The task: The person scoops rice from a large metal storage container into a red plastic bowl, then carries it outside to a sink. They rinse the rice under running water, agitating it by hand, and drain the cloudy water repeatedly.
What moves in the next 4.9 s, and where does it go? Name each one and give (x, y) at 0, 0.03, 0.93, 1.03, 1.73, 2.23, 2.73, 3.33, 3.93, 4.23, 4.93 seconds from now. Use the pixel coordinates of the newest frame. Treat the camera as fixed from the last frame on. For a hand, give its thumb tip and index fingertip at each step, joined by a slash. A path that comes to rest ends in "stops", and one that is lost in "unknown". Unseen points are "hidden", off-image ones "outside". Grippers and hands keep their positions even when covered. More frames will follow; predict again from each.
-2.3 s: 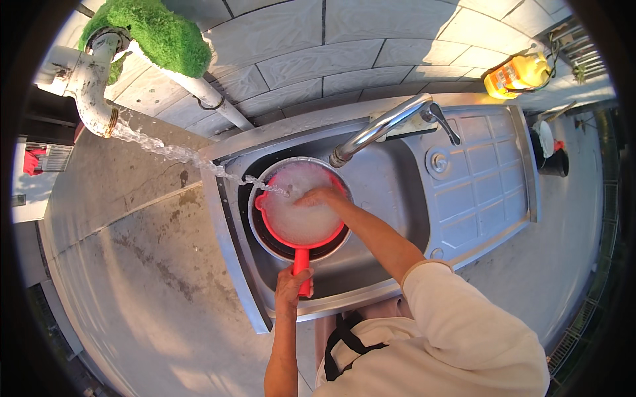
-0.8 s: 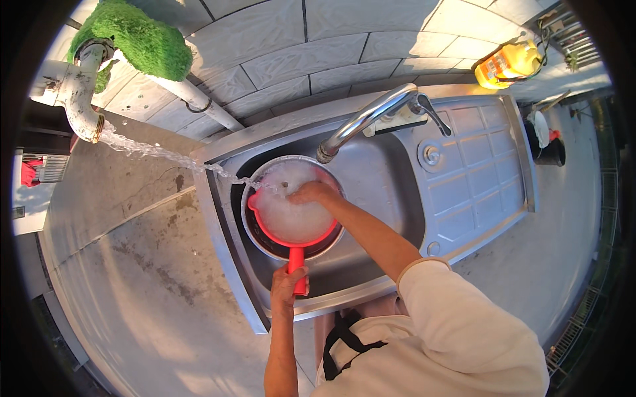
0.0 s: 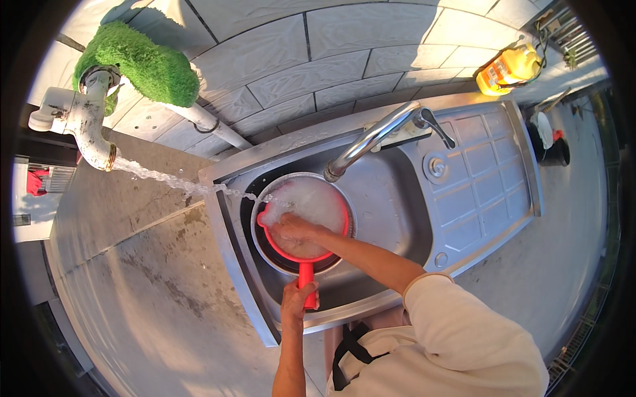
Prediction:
left hand: (316, 283)/(315, 283) (316, 283)/(315, 283) (315, 282)/(315, 281) (315, 283)/(314, 281) (314, 283)/(314, 282) (314, 282)/(313, 281) (313, 282)/(313, 281) (313, 281)/(311, 280) (312, 275)/(311, 275) (311, 275)/(310, 274) (315, 268)/(316, 270)
right hand: (276, 237)/(278, 235) (277, 238)/(279, 235) (292, 228)/(292, 229) (292, 234)/(292, 236) (269, 230)/(270, 224) (291, 210)/(300, 205) (284, 233)/(288, 240) (286, 230)/(289, 226) (287, 232)/(295, 235) (288, 200)/(294, 219) (191, 152)/(202, 125)

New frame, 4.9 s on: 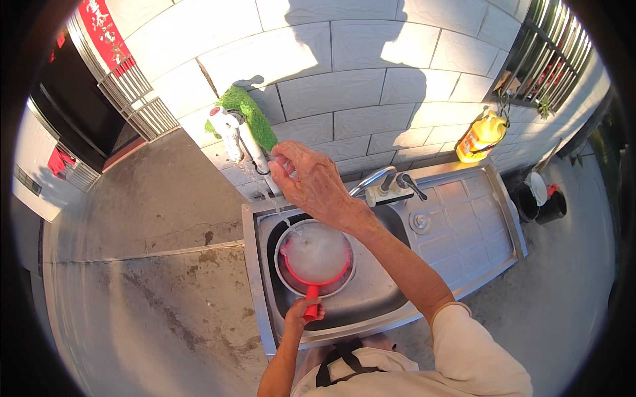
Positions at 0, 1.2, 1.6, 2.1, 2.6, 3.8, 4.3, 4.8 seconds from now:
red plastic bowl with handle: (317, 254) (319, 253) (317, 254) (315, 255) (314, 256) (340, 258) stops
round metal pot: (315, 258) (315, 258) (315, 258) (313, 260) (312, 259) (338, 259) stops
white plastic tap handle: (221, 121) (216, 129) (224, 121) (204, 119) stops
right hand: (277, 171)/(282, 161) (222, 147)/(215, 125) (235, 156)/(247, 136) (342, 251)/(345, 255) (330, 249)/(336, 240) (370, 257)/(369, 256) (404, 266)/(408, 261) (422, 249)/(433, 239)

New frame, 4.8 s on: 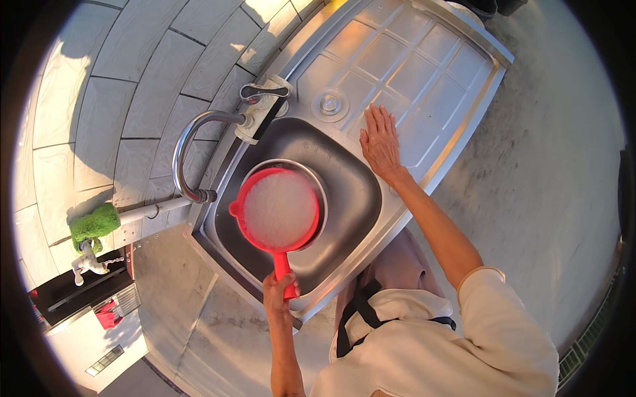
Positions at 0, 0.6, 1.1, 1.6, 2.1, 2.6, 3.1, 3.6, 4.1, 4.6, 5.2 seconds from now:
left hand: (293, 275)/(292, 274) (300, 279)/(298, 275) (296, 266)/(301, 262) (305, 264)/(304, 261) (298, 273)/(296, 269) (295, 275)/(292, 271) (294, 278)/(292, 274) (293, 271)/(290, 268) (296, 267)/(295, 263) (296, 267)/(296, 263) (289, 277)/(287, 272)
right hand: (364, 130)/(368, 110) (362, 140)/(358, 119) (361, 147)/(358, 122) (360, 147)/(359, 125) (358, 140)/(357, 120) (358, 137)/(356, 119) (361, 140)/(357, 123) (360, 139)/(357, 122) (357, 137)/(356, 119) unknown

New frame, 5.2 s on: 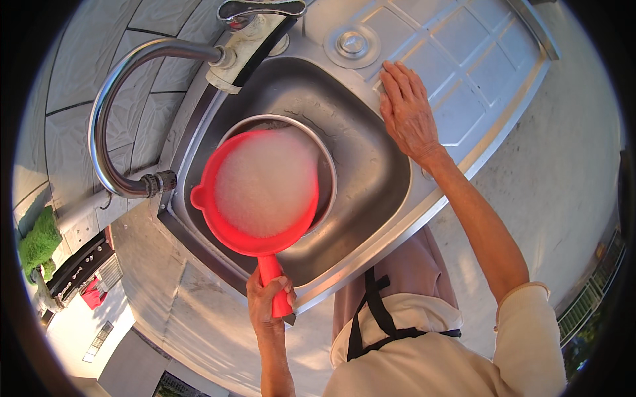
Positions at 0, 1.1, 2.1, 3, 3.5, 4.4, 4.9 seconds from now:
red plastic bowl with handle: (259, 193) (256, 189) (270, 179) (255, 192) (249, 193) (259, 191) (269, 185)
left hand: (285, 278)/(281, 270) (279, 277)/(274, 267) (288, 259)/(288, 245) (276, 278)/(272, 265) (272, 283)/(268, 269) (281, 275)/(276, 263) (288, 266)/(285, 252)

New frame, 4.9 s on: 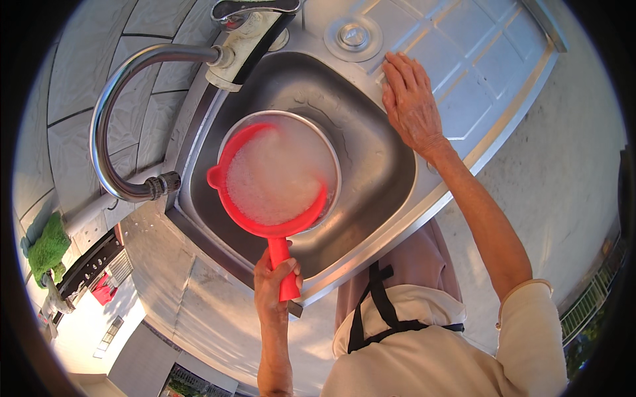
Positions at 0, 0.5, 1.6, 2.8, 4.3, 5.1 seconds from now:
red plastic bowl with handle: (273, 180) (277, 178) (249, 208) (263, 198) (268, 199) (270, 197)
left hand: (293, 260)/(291, 246) (292, 265)/(292, 249) (275, 295)/(271, 275) (283, 286)/(278, 270) (290, 289)/(278, 273) (288, 292)/(280, 265)
right hand: (388, 89)/(388, 68) (385, 86)/(387, 65) (302, 156)/(298, 147) (264, 207)/(260, 201) (259, 203)/(256, 198) (262, 199)/(256, 200)

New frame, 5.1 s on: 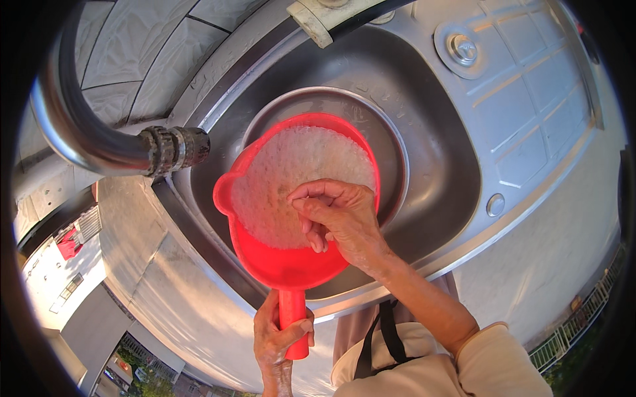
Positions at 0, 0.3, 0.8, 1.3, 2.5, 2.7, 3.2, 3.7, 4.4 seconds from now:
red plastic bowl with handle: (302, 199) (304, 199) (305, 199) (307, 198) (305, 183) (308, 180) (326, 179) (330, 170) hidden
left hand: (312, 325)/(296, 285) (312, 322)/(299, 289) (312, 323)/(300, 292) (311, 320)/(300, 290) (317, 296)/(309, 273) (322, 290)/(312, 267) (331, 274)/(329, 261) (348, 242)/(351, 232) unknown
right hand: (304, 203)/(294, 202) (306, 197)/(291, 201) (302, 204)/(289, 204) (302, 198)/(287, 204) (350, 181)/(356, 177) (353, 184)/(355, 179) (359, 180)/(357, 176) unknown

